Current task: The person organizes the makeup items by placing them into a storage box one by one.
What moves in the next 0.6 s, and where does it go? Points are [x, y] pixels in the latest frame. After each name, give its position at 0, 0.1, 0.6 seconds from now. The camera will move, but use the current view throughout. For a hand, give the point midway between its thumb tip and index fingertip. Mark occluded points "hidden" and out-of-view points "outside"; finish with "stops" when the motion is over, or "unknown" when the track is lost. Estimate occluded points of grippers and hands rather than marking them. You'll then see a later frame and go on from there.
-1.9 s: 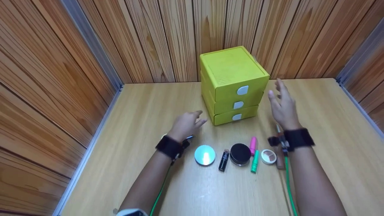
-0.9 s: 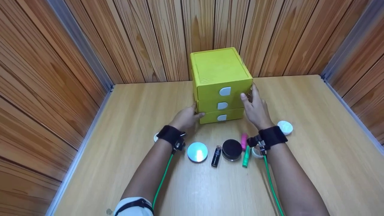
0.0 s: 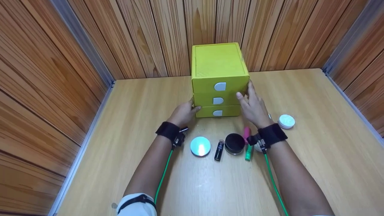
right hand: [247, 85] [250, 85] [231, 87]

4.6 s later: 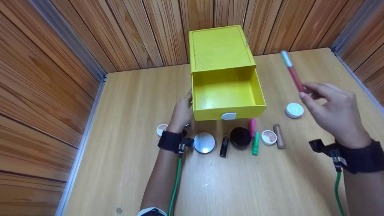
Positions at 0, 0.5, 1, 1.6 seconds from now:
red lip pencil with silver cap: [293, 73] [225, 82] [205, 92] [196, 98]
right hand: [302, 91] [240, 91] [209, 92] [201, 102]

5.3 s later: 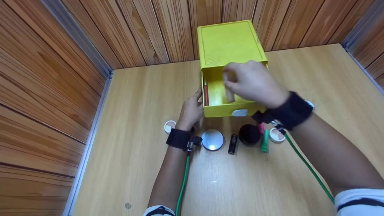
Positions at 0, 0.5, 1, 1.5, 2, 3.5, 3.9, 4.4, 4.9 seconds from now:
beige makeup tube: [229, 87] [215, 96] [213, 97] stops
green lip balm tube: [265, 140] [265, 140] [265, 140] [265, 140] [265, 140] [274, 140] [292, 112] [271, 86] [232, 85]
right hand: [227, 83] [217, 95] [218, 95] [230, 83] [281, 112] [272, 131] [290, 106] [270, 80] [233, 79]

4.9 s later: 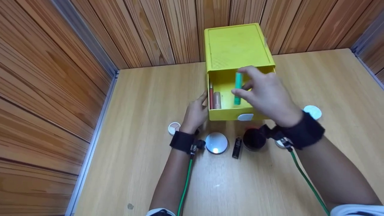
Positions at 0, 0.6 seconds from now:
green lip balm tube: [238, 89] [226, 95]
right hand: [239, 83] [226, 88]

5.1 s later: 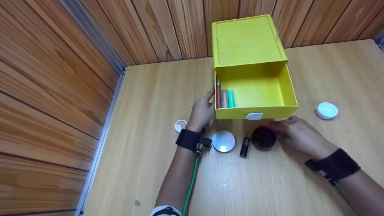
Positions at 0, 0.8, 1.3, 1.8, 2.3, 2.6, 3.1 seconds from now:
pink lip balm tube: [273, 128] [313, 105] [311, 65] [264, 76] [246, 82] [243, 85] [241, 96]
right hand: [273, 127] [313, 103] [311, 65] [264, 73] [245, 78] [243, 81] [240, 90]

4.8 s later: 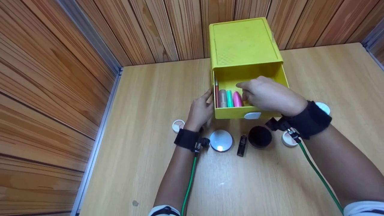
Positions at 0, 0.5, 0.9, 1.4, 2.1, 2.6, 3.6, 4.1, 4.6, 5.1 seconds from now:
black lipstick: [242, 146] [242, 146] [242, 146] [242, 146] [242, 146] [242, 145] [246, 155] [258, 137] [262, 104] [253, 85]
right hand: [243, 94] [264, 83] [296, 73] [295, 102] [247, 143] [245, 148] [243, 155] [255, 138] [271, 106] [253, 80]

